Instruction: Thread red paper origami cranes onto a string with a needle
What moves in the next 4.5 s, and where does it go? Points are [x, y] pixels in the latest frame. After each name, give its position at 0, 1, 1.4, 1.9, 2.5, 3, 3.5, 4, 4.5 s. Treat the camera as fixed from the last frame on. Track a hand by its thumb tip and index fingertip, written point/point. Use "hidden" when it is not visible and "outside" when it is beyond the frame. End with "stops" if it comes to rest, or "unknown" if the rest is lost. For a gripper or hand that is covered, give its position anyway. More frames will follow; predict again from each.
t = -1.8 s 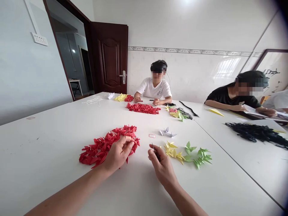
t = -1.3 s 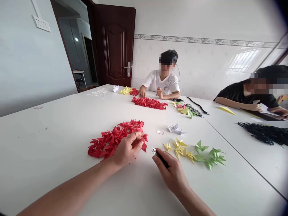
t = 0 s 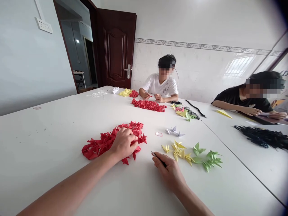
red paper crane: [134, 144] [144, 149] [142, 147] [146, 152] [146, 154] [146, 153] [145, 153] [141, 147] [140, 147]
left hand: [137, 141]/[135, 144] [143, 152]/[148, 154] [140, 148]/[147, 146] [142, 152]/[152, 149] [142, 155]/[152, 151] [143, 155]/[151, 152] [143, 154]/[150, 151] [141, 149]/[148, 146] [140, 148]/[147, 145]
right hand: [153, 157]/[152, 162] [154, 158]/[151, 157] [154, 157]/[151, 158] [152, 159]/[149, 160] [152, 160]/[151, 165] [152, 160]/[150, 164] [152, 161]/[152, 168] [154, 158]/[153, 166] [151, 161]/[150, 168]

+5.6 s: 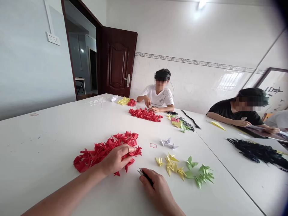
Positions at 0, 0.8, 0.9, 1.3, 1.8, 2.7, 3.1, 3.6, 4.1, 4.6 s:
black thread snips: [146, 176] [144, 176] [144, 175] [145, 175] [150, 173] [158, 169] [159, 169] [162, 163] stops
red paper crane: [135, 152] [147, 132] stops
red paper crane: hidden hidden hidden hidden [143, 136] [146, 160] [148, 166] [150, 166] [145, 139] [141, 132]
left hand: [131, 156]/[136, 153] [146, 132]/[151, 131] unknown
right hand: [142, 176]/[139, 176] [143, 177]/[141, 180] [143, 177]/[142, 181] [144, 176]/[143, 182] [146, 170]/[142, 173] [150, 167]/[150, 163] [152, 164]/[151, 171] [158, 159]/[153, 160] [160, 158]/[157, 157] [159, 158]/[155, 156]

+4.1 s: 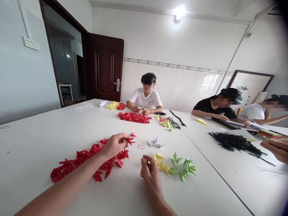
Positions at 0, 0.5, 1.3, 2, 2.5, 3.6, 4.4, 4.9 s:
black thread snips: [148, 164] [147, 164] [146, 163] [145, 163] [142, 166] [143, 172] stops
red paper crane: [130, 141] [129, 135] [126, 136] stops
red paper crane: hidden hidden hidden [121, 132] [123, 152] [127, 167] [132, 167] [132, 167]
left hand: [129, 142]/[131, 140] [126, 133]/[130, 132] [119, 135]/[121, 138] [121, 132]/[122, 133] [124, 150]/[122, 151] [130, 165]/[130, 161] [133, 170]/[135, 167] [132, 170]/[136, 168]
right hand: [144, 158]/[142, 158] [143, 158]/[141, 157] [141, 159]/[138, 162] [140, 158]/[138, 164] [136, 164]/[135, 160] [135, 169]/[133, 163] [133, 168]/[133, 173] [133, 168]/[132, 172]

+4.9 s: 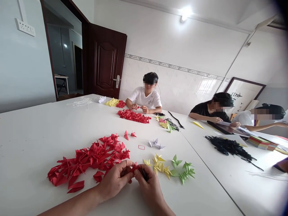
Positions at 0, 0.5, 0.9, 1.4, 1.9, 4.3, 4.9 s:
black thread snips: [144, 173] [144, 173] [144, 172] [144, 169] [138, 170] [144, 170] [147, 174]
red paper crane: [135, 169] [134, 169] [134, 168] [132, 169] [131, 164] [125, 142] [126, 141]
left hand: [136, 172]/[138, 170] [135, 173]/[138, 170] [135, 173]/[136, 173] [135, 170]/[136, 170] [131, 168]/[131, 167] [122, 144]/[121, 146] [126, 176]/[130, 175]
right hand: [136, 170]/[135, 174] [136, 169]/[135, 172] [136, 169]/[134, 174] [141, 166]/[136, 168] [136, 171]/[133, 169] [138, 168]/[138, 176] [138, 171]/[135, 174]

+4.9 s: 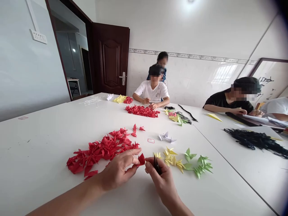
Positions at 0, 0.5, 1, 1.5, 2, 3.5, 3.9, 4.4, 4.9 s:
black thread snips: [157, 165] [151, 167] [149, 169] [148, 169] [148, 169] [144, 171] [145, 170] [145, 171] [152, 166]
red paper crane: [141, 160] [138, 158] [139, 162] [139, 164] [139, 164] [129, 122] [129, 126] stops
red paper crane: hidden hidden hidden hidden hidden hidden hidden [121, 127] [136, 164]
left hand: [136, 166]/[139, 165] [132, 161]/[136, 165] [134, 165]/[138, 167] [134, 166]/[139, 168] [134, 165]/[139, 168] [128, 123]/[129, 116] [128, 126]/[128, 122] [122, 128]/[121, 129] [132, 165]/[138, 154]
right hand: [147, 162]/[144, 165] [148, 169]/[143, 162] [144, 168]/[141, 167] [144, 167]/[140, 167] [144, 168]/[140, 167] [139, 168]/[139, 178] [141, 168]/[142, 180] [140, 168]/[142, 180] [145, 164]/[143, 161]

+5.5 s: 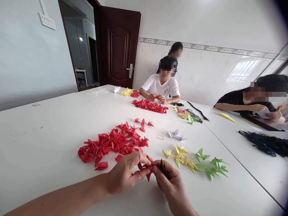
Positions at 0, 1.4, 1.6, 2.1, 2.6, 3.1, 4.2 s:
black thread snips: [163, 169] [156, 171] [156, 171] [154, 170] [155, 168] [158, 167] [156, 169]
red paper crane: [148, 168] [146, 157] [144, 156] [135, 116] [135, 120] stops
red paper crane: hidden hidden hidden hidden hidden [138, 133] [146, 159]
left hand: [148, 169]/[151, 168] [146, 162]/[150, 158] [144, 159]/[148, 158] [135, 119]/[136, 112] [135, 122]/[133, 124] [142, 129]/[141, 130] [147, 160]/[150, 160]
right hand: [153, 165]/[150, 167] [149, 168]/[146, 172] [151, 169]/[149, 176] [148, 166]/[150, 177] [150, 165]/[152, 179] [153, 162]/[151, 169] [149, 166]/[147, 173]

